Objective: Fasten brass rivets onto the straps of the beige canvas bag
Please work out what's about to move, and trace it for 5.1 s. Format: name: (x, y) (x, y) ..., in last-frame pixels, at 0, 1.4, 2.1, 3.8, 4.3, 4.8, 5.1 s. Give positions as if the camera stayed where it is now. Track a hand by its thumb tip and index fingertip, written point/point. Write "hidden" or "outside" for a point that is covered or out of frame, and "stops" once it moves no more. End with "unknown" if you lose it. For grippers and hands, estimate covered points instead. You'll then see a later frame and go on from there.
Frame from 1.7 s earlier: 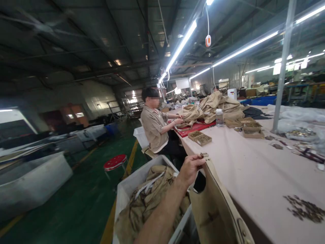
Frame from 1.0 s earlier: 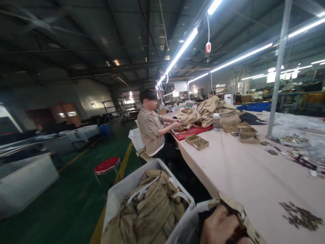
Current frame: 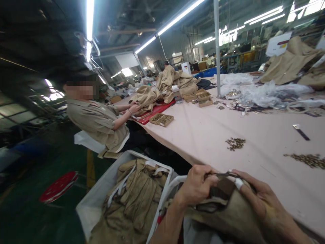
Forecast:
beige canvas bag: (229, 213) (234, 202) (229, 207) (219, 214) stops
left hand: (218, 180)/(220, 182) (220, 182)/(220, 183) (218, 187)/(217, 186) (213, 191)/(217, 188) (217, 190)/(220, 187) stops
right hand: (238, 186)/(231, 173) (233, 150)/(232, 150) (234, 153)/(239, 157) (224, 192)/(218, 189) (228, 191)/(222, 189) (226, 189)/(223, 188) (226, 190)/(224, 191)

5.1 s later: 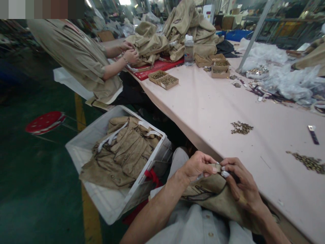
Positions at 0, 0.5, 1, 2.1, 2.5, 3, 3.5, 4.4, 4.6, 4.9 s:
beige canvas bag: (216, 194) (219, 195) (219, 198) (224, 207) (227, 209) (227, 207) (227, 207) (229, 207) (229, 206) (226, 206)
left hand: (219, 173)/(219, 169) (219, 174)/(220, 170) (215, 172)/(217, 171) (218, 180)/(218, 182) (220, 183)/(221, 182) (220, 185)/(221, 183) (221, 184)/(220, 181) (218, 183)/(219, 180) (215, 182)/(218, 179) (210, 180)/(211, 179)
right hand: (227, 173)/(224, 173) (227, 172)/(225, 174) (226, 173)/(224, 174) (226, 180)/(227, 180) (227, 183)/(229, 182) (228, 184)/(227, 185) (227, 185)/(227, 185) (229, 184)/(230, 181) (227, 182)/(228, 180) (223, 182)/(224, 178)

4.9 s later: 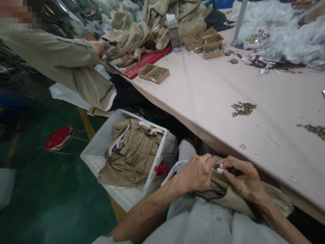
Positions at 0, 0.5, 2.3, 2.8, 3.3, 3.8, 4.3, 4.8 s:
beige canvas bag: (229, 196) (227, 196) (218, 183) (207, 194) (203, 200) (203, 198) (205, 196) (206, 198)
left hand: (210, 171)/(211, 170) (210, 171)/(212, 171) (207, 142)/(209, 143) (200, 150)/(198, 149) (197, 156)/(199, 153) (201, 159)/(201, 154) (200, 159)/(202, 155) (201, 163)/(199, 158)
right hand: (224, 172)/(223, 168) (222, 172)/(220, 168) (320, 137)/(319, 137) unknown

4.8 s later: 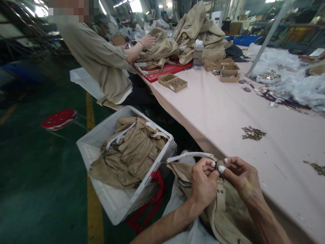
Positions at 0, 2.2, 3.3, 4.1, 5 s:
beige canvas bag: (222, 209) (248, 212) (254, 204) (258, 197) (266, 202)
left hand: (220, 172)/(218, 167) (236, 170)/(229, 178) (234, 174)/(230, 179) (235, 167)/(230, 176) (227, 162)/(224, 172)
right hand: (221, 168)/(225, 164) (270, 180)/(268, 158) (242, 178)/(233, 167) (251, 167)/(242, 155) (252, 134)/(250, 136)

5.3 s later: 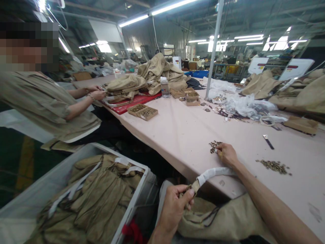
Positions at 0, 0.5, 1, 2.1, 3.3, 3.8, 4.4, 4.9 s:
beige canvas bag: (229, 220) (227, 217) (226, 218) (220, 235) (214, 236) stops
brass rivet post: hidden hidden hidden (225, 155) (198, 196) hidden hidden hidden
left hand: (194, 189)/(195, 200) (194, 188)/(194, 197) (193, 188)/(193, 196) (195, 198)/(195, 202) (198, 205)/(198, 200) (201, 211)/(203, 204) (201, 213)/(204, 204) (200, 209)/(202, 207)
right hand: (218, 151)/(217, 152) (216, 152)/(213, 149) (219, 154)/(217, 155) (226, 157)/(227, 157) (204, 203)/(201, 204) (205, 203)/(209, 207) (205, 205)/(208, 203) (210, 202)/(203, 203)

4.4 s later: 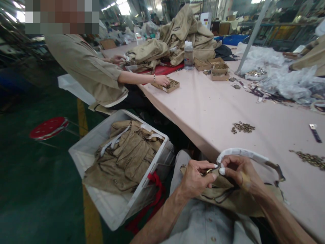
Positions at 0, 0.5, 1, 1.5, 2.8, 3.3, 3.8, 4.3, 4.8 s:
beige canvas bag: (231, 198) (230, 196) (218, 194) (217, 187) (220, 163) (224, 192) stops
left hand: (218, 177)/(222, 171) (218, 174)/(219, 173) (205, 173)/(210, 173) (209, 151)/(208, 148) (218, 149)/(212, 146) (220, 163)/(219, 161) (218, 163)/(219, 159) (217, 163)/(217, 159) (217, 165)/(218, 165)
right hand: (222, 172)/(225, 172) (228, 171)/(221, 170) (223, 172)/(221, 168) (214, 177)/(208, 169) (286, 145)/(283, 148) (223, 163)/(221, 166) (218, 160)/(219, 165) (218, 162)/(221, 166) (218, 164)/(218, 168)

